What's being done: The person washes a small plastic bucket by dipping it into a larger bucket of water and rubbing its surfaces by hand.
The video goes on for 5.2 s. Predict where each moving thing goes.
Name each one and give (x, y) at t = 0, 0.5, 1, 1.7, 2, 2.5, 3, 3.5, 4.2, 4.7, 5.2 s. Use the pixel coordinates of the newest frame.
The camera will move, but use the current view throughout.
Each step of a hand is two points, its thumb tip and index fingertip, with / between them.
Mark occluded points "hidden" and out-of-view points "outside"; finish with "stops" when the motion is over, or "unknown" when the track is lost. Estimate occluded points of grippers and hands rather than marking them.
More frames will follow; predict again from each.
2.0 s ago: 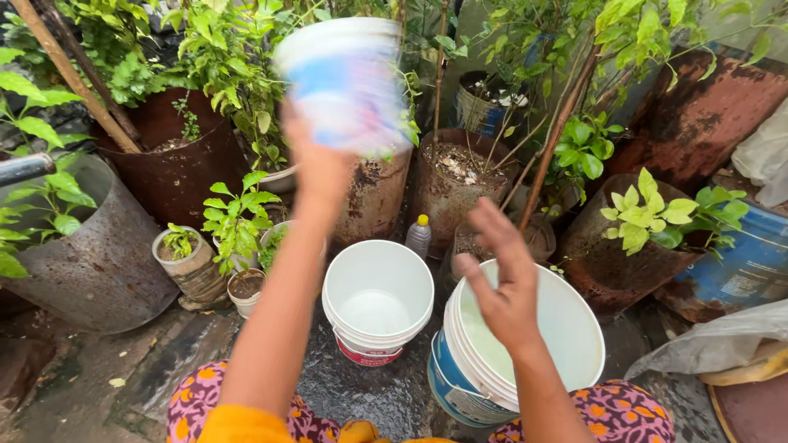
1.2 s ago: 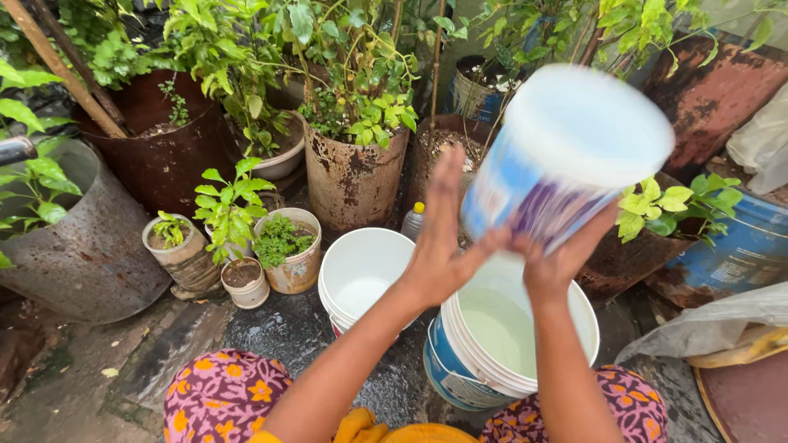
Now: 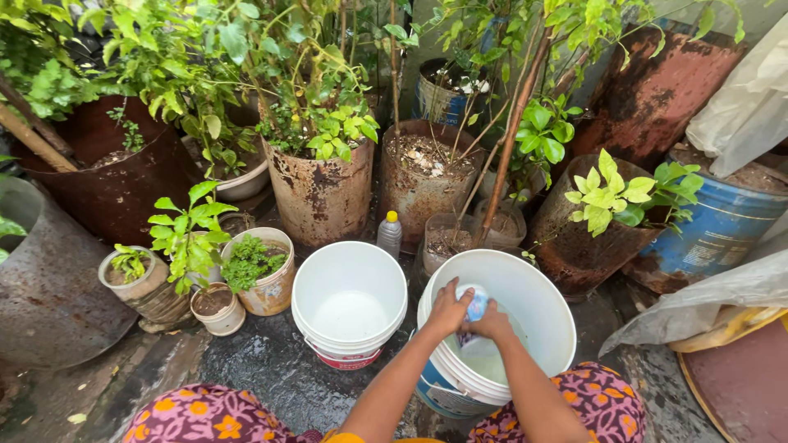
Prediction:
small white plastic tub with blue and purple label: (473, 313) (478, 313) (527, 250) (439, 163) (477, 243) (476, 316) (470, 297) (504, 260) (107, 143) (410, 245) (478, 333)
left hand: (470, 292)/(454, 278) (473, 299)/(456, 285) (504, 289)/(474, 242) (438, 172)/(431, 175) (465, 252)/(462, 260) (470, 308)/(463, 293) (465, 303)/(451, 280) (493, 338)/(448, 250) (133, 166)/(102, 158) (417, 302)/(369, 250) (485, 311)/(459, 303)
right hand: (458, 326)/(492, 296) (466, 325)/(497, 292) (503, 284)/(568, 250) (436, 173)/(468, 130) (475, 264)/(506, 222) (467, 329)/(492, 295) (460, 308)/(493, 280) (484, 304)/(540, 262) (190, 197)/(197, 139) (414, 256)/(433, 218) (465, 330)/(498, 297)

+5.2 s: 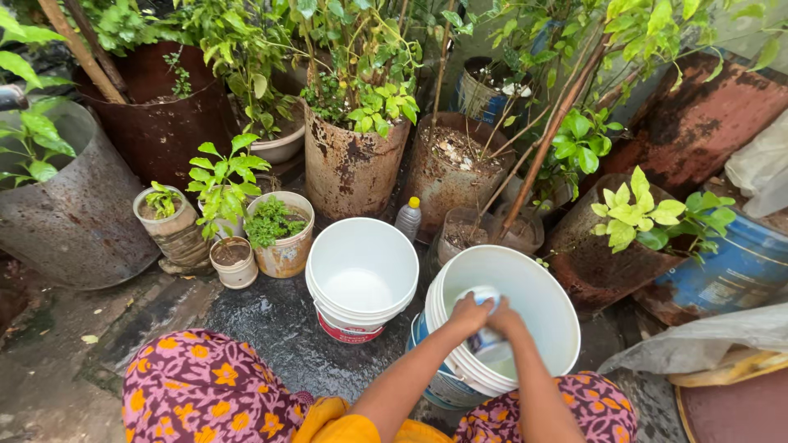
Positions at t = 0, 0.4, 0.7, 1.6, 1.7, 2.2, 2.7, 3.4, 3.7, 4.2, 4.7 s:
small white plastic tub with blue and purple label: (484, 320) (478, 309) (506, 254) (513, 143) (376, 55) (336, 157) (508, 278) (495, 273) (534, 228) (322, 44) (386, 191)
left hand: (494, 298)/(469, 290) (482, 296)/(466, 290) (491, 290)/(456, 242) (404, 220)/(357, 125) (292, 111)/(232, 48) (342, 203)/(317, 178) (483, 273)/(465, 254) (495, 270)/(466, 263) (518, 266)/(487, 208) (294, 34)/(283, 16) (383, 208)/(357, 194)
right hand: (471, 316)/(507, 290) (470, 312)/(504, 289) (489, 275)/(540, 244) (394, 182)/(484, 108) (282, 77)/(346, 2) (320, 195)/(365, 131) (497, 291)/(544, 264) (488, 285)/(523, 272) (507, 268)/(575, 233) (304, 54)/(345, 18) (390, 217)/(423, 168)

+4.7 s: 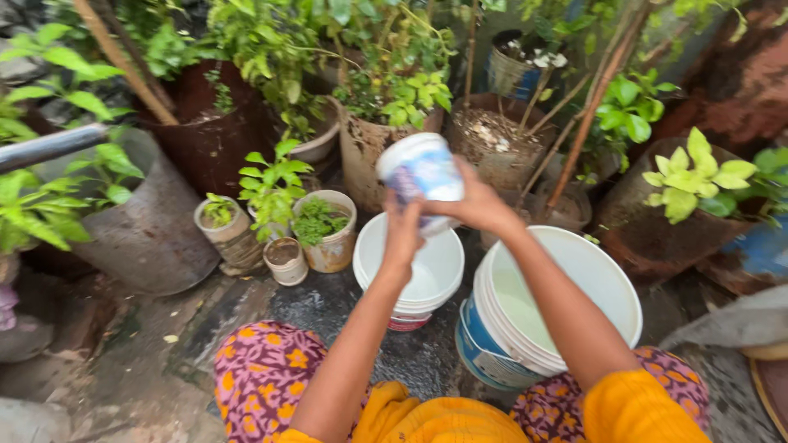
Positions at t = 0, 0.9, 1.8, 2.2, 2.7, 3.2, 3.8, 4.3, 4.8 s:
small white plastic tub with blue and purple label: (421, 181) (537, 293) (675, 150) (605, 147) (753, 82) (482, 187) (540, 284) (557, 270) (724, 157)
left hand: (418, 199)/(393, 186) (530, 270)/(517, 268) (613, 212)/(583, 136) (568, 186)/(540, 135) (623, 187)/(610, 96) (462, 199)/(470, 207) (530, 253)/(534, 261) (531, 255)/(510, 254) (637, 249)/(597, 155)
right hand: (426, 207)/(457, 155) (523, 305)/(557, 278) (596, 218)/(732, 178) (554, 196)/(667, 150) (610, 162)/(739, 138) (484, 217)/(512, 156) (528, 297)/(557, 267) (544, 284)/(586, 254) (634, 235)/(776, 195)

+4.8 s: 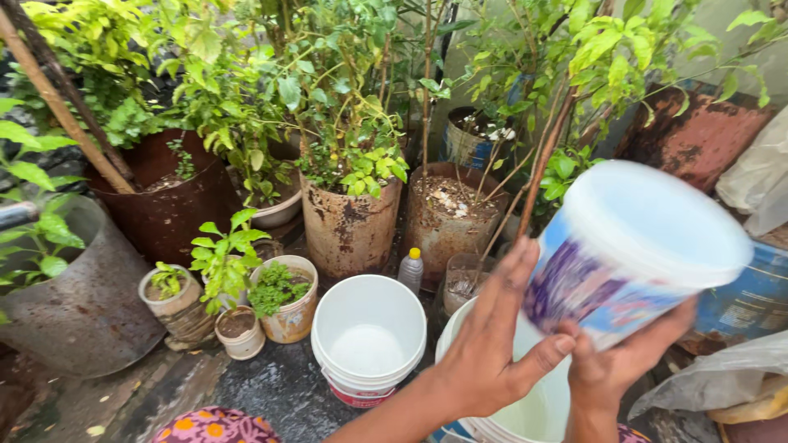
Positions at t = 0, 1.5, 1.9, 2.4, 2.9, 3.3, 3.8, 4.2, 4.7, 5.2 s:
small white plastic tub with blue and purple label: (628, 256) (492, 376) (529, 345) (627, 258) (298, 180) (517, 269) (487, 371) (477, 375) (518, 354) (520, 292)
left hand: (563, 347)/(521, 252) (488, 332)/(474, 321) (495, 338)/(474, 322) (532, 358)/(502, 265) (322, 244)/(297, 216) (414, 285)/(387, 268) (470, 331)/(447, 307) (479, 342)/(462, 317) (473, 338)/(455, 315) (497, 367)/(444, 265)
right hand: (565, 325)/(681, 286) (491, 400)/(503, 348) (517, 365)/(555, 327) (546, 323)/(689, 305) (300, 227)/(322, 150) (500, 298)/(543, 263) (480, 398)/(503, 343) (490, 410)/(485, 345) (510, 381)/(544, 331) (468, 348)/(579, 310)

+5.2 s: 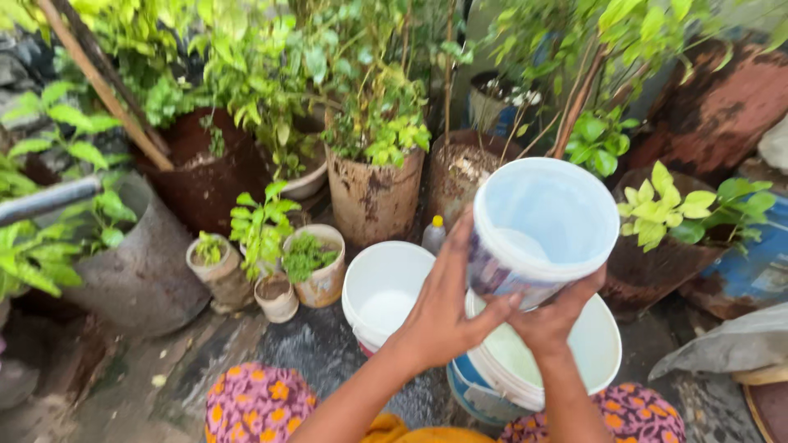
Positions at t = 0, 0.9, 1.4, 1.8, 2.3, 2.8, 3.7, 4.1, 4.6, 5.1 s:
small white plastic tub with blue and purple label: (539, 236) (430, 202) (518, 328) (507, 322) (563, 294) (631, 123) (530, 306) (516, 324) (563, 308) (654, 66)
left hand: (514, 299)/(467, 209) (397, 215)/(365, 201) (478, 267)/(451, 250) (508, 292)/(484, 271) (530, 300)/(497, 271) (567, 257)/(513, 154) (513, 291)/(498, 277) (519, 308)/(501, 294) (526, 299)/(506, 286) (549, 171)/(507, 102)
right hand: (489, 290)/(597, 254) (421, 237)/(449, 190) (508, 335)/(539, 301) (508, 348)/(519, 295) (542, 317)/(601, 278) (507, 190)/(615, 143) (516, 324)/(558, 286) (514, 354)/(524, 302) (547, 331)/(596, 290) (541, 110)/(680, 72)

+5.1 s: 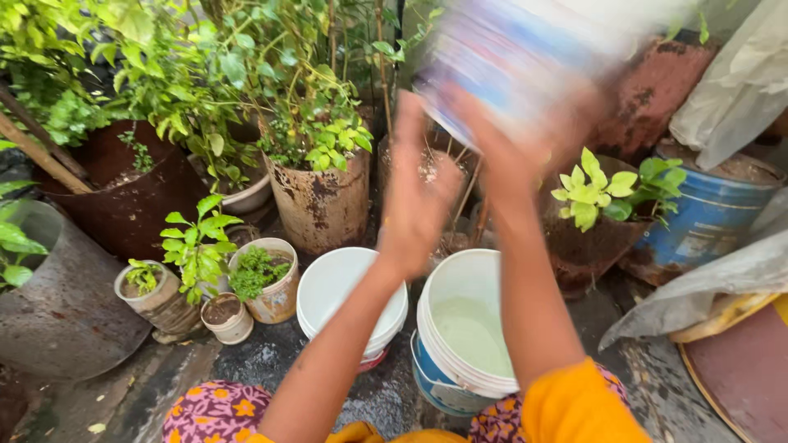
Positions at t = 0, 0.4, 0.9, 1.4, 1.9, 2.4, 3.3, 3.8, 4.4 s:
small white plastic tub with blue and purple label: (542, 62) (410, 199) (480, 311) (484, 301) (513, 271) (575, 279) (489, 318) (481, 329) (593, 249)
left hand: (451, 171)/(408, 105) (403, 230)/(390, 221) (468, 288)/(454, 285) (481, 296)/(453, 286) (516, 286)/(469, 228) (546, 345)/(511, 228) (480, 318)/(463, 299) (476, 325)/(457, 308) (554, 307)/(514, 221)
right hand: (449, 110)/(565, 66) (412, 236)/(434, 171) (465, 321)/(501, 287) (474, 317)/(515, 291) (482, 312)/(553, 277) (504, 306)/(583, 305) (477, 331)/(510, 297) (472, 343)/(499, 309) (523, 293)/(613, 263)

